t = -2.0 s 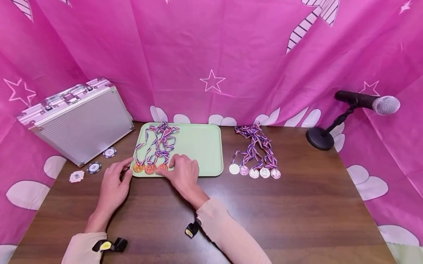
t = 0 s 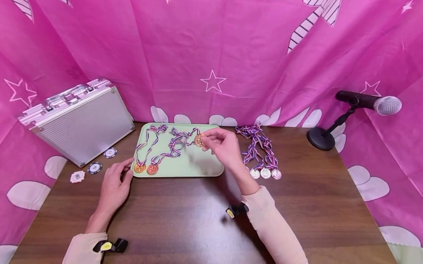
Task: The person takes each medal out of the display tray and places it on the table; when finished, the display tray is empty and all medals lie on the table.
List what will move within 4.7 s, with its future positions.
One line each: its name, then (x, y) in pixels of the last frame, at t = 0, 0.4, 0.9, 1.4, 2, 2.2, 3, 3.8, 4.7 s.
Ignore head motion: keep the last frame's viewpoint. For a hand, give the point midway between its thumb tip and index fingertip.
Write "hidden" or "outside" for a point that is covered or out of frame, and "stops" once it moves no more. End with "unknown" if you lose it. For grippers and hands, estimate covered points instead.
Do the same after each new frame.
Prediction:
bronze medal with striped ribbon: (200, 140) (213, 130) (266, 113) (293, 115) (287, 167) (287, 173) (286, 174) hidden (286, 175)
right hand: (195, 137) (209, 127) (263, 110) (288, 114) (281, 163) (281, 169) (281, 170) (246, 168) (198, 186)

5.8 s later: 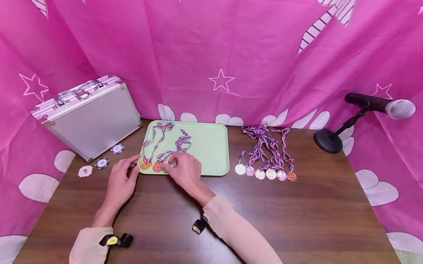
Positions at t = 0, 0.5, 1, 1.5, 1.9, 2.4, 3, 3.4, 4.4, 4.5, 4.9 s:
bronze medal with striped ribbon: (158, 166) (159, 168) (184, 168) (199, 167) (201, 166) (204, 166) (224, 148) (293, 111) (303, 165) (302, 169) (300, 175)
right hand: (160, 164) (160, 165) (179, 163) (193, 162) (192, 165) (199, 162) (220, 144) (288, 107) (297, 161) (295, 165) (293, 172)

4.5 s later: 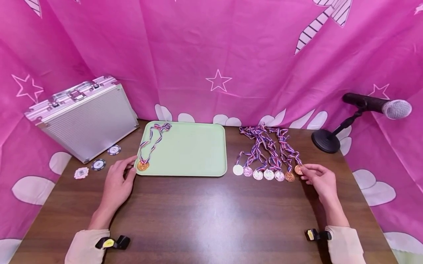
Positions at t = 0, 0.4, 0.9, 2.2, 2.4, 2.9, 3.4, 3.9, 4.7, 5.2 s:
gold medal with striped ribbon: (143, 166) (143, 166) (143, 166) (143, 166) (143, 166) (143, 166) (143, 166) (143, 166) (164, 169) (166, 167)
right hand: (293, 166) (291, 173) (293, 172) (230, 171) (212, 176) (178, 176) (157, 170) (139, 170) (159, 169) (159, 166)

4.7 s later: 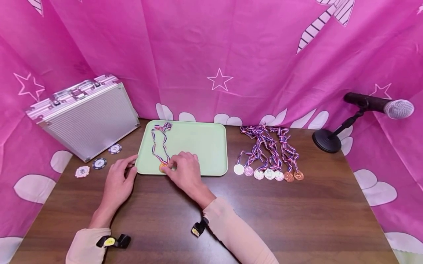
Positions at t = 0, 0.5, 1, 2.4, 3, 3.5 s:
gold medal with striped ribbon: (165, 168) (167, 166) (177, 165) (228, 143) (321, 102) (312, 150)
right hand: (159, 168) (160, 165) (170, 162) (226, 139) (316, 102) (307, 149)

